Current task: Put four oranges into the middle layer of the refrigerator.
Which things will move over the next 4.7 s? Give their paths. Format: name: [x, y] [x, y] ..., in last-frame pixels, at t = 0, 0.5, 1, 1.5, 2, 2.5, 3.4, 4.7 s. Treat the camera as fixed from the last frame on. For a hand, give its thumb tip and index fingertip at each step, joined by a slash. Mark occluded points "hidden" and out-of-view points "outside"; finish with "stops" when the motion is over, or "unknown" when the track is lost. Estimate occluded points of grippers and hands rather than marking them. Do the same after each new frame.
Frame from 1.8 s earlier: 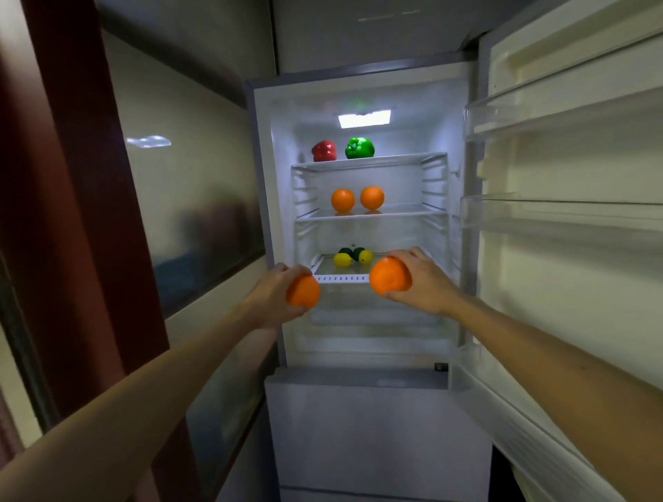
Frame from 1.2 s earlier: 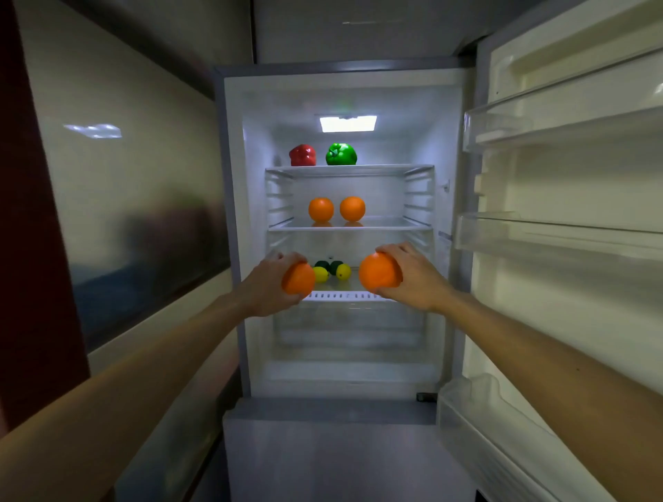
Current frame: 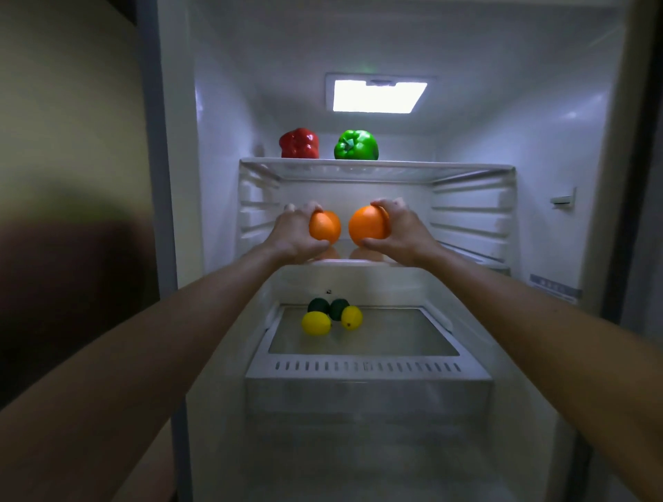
orange: [368, 226] [362, 228] [369, 226] [390, 222] [497, 230] [497, 230] [497, 230] hidden
left hand: [333, 245]/[322, 210] [342, 239]/[332, 214] [334, 237]/[323, 204] [320, 244]/[305, 202] [317, 274]/[299, 227] [325, 310]/[309, 257] outside/[382, 436] unknown
right hand: [360, 240]/[373, 201] [357, 240]/[367, 209] [359, 238]/[370, 204] [366, 238]/[378, 203] [375, 259]/[388, 224] [413, 327]/[410, 271] outside unknown

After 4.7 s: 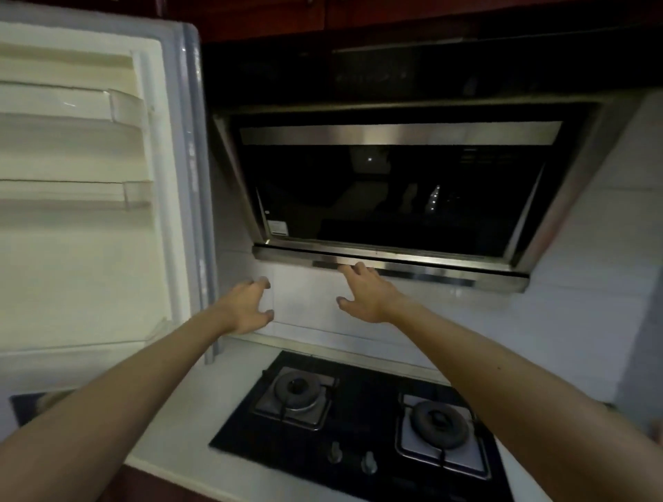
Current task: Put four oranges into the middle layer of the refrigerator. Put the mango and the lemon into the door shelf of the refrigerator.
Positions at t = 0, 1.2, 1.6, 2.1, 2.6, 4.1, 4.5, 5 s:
left hand: [274, 310]/[267, 282] [581, 368]/[579, 342] [647, 383]/[651, 359] outside outside outside outside outside
right hand: [336, 297]/[341, 265] outside outside outside outside outside outside outside

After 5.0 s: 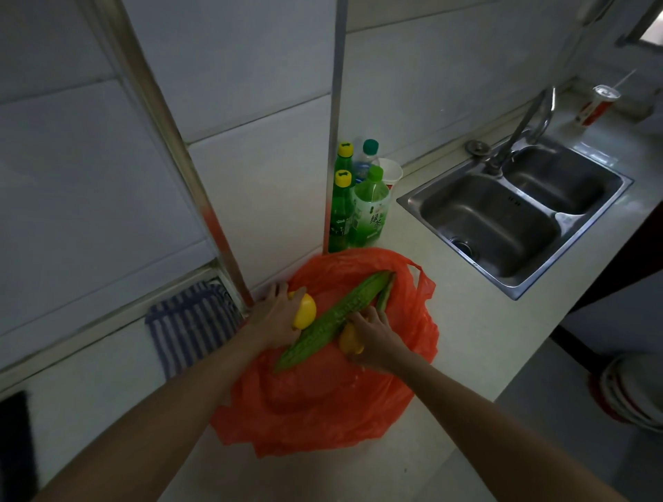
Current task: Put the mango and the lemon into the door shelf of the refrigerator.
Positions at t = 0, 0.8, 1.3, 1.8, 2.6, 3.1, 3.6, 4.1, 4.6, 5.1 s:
large yellow lemon: [301, 309] [291, 298] [237, 332] outside hidden hidden hidden hidden hidden hidden
orange-yellow mango: [351, 337] [341, 305] [311, 302] [186, 403] hidden hidden hidden hidden hidden hidden
left hand: [299, 328]/[302, 283] [297, 321]/[286, 279] [262, 364]/[227, 314] outside unknown
right hand: [346, 358]/[347, 309] [339, 326]/[335, 281] [318, 328]/[300, 279] [196, 449]/[157, 385] unknown

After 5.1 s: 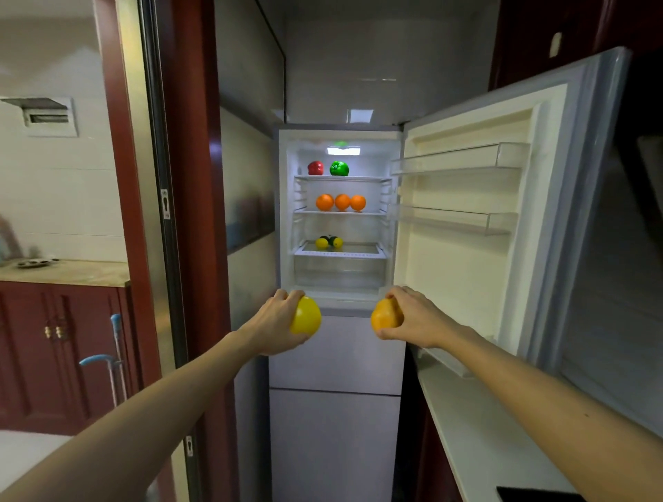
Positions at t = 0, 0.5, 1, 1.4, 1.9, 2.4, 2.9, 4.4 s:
large yellow lemon: [305, 317] [314, 291] [336, 259] [361, 237] [382, 204] [410, 189] [415, 194] [424, 206]
orange-yellow mango: [386, 316] [386, 287] [389, 237] [395, 191] [410, 148] [430, 140] [425, 147] [419, 160]
left hand: [312, 337]/[305, 292] [319, 306]/[313, 271] [338, 271]/[335, 240] [361, 247]/[361, 217] [384, 214]/[381, 186] [413, 199]/[407, 174] [417, 200]/[410, 182] [395, 208]/[396, 190]
right hand: [378, 332]/[384, 301] [379, 302]/[387, 275] [383, 251]/[393, 226] [392, 206]/[402, 177] [407, 161]/[417, 131] [426, 148]/[436, 121] [420, 151]/[431, 129] [431, 145]/[447, 133]

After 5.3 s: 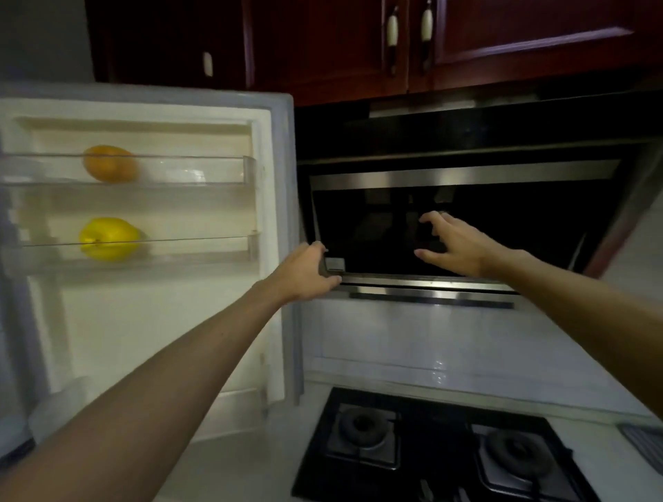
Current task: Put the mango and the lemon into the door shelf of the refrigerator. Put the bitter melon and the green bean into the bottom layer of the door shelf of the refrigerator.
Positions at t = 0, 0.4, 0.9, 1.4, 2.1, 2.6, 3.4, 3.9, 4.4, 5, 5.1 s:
left hand: [342, 277]/[323, 251] [488, 325]/[462, 290] outside outside outside outside outside outside outside outside outside
right hand: [415, 251]/[420, 218] [606, 303]/[604, 263] outside outside outside outside outside outside outside outside outside

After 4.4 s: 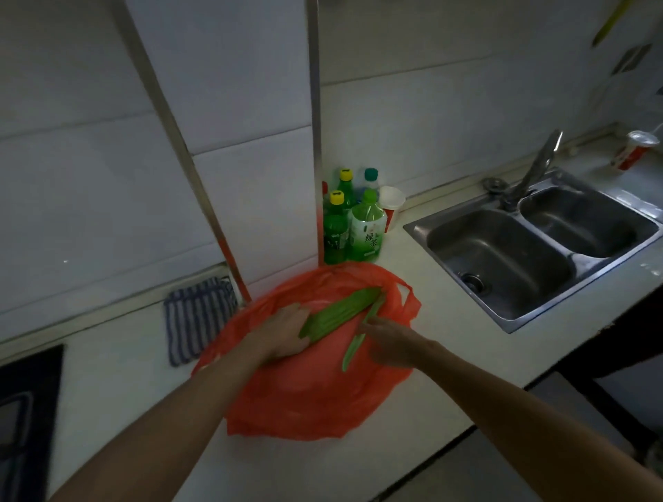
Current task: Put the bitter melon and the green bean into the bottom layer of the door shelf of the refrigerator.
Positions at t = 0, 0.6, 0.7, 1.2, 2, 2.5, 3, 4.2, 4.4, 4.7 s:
green bitter melon: [327, 321] [329, 318] [332, 318] [327, 309] [275, 312] [124, 395] outside hidden hidden hidden
green bean: [360, 333] [358, 333] [358, 331] [351, 323] [344, 332] [269, 363] outside hidden hidden hidden
left hand: [312, 335]/[312, 311] [315, 334]/[310, 307] [315, 334]/[312, 307] [303, 326]/[304, 304] [256, 363]/[245, 325] outside/[51, 452] outside unknown
right hand: [372, 347]/[356, 329] [361, 341]/[341, 328] [359, 340]/[339, 328] [342, 325]/[330, 323] [353, 352]/[332, 356] [268, 379]/[256, 385] outside unknown

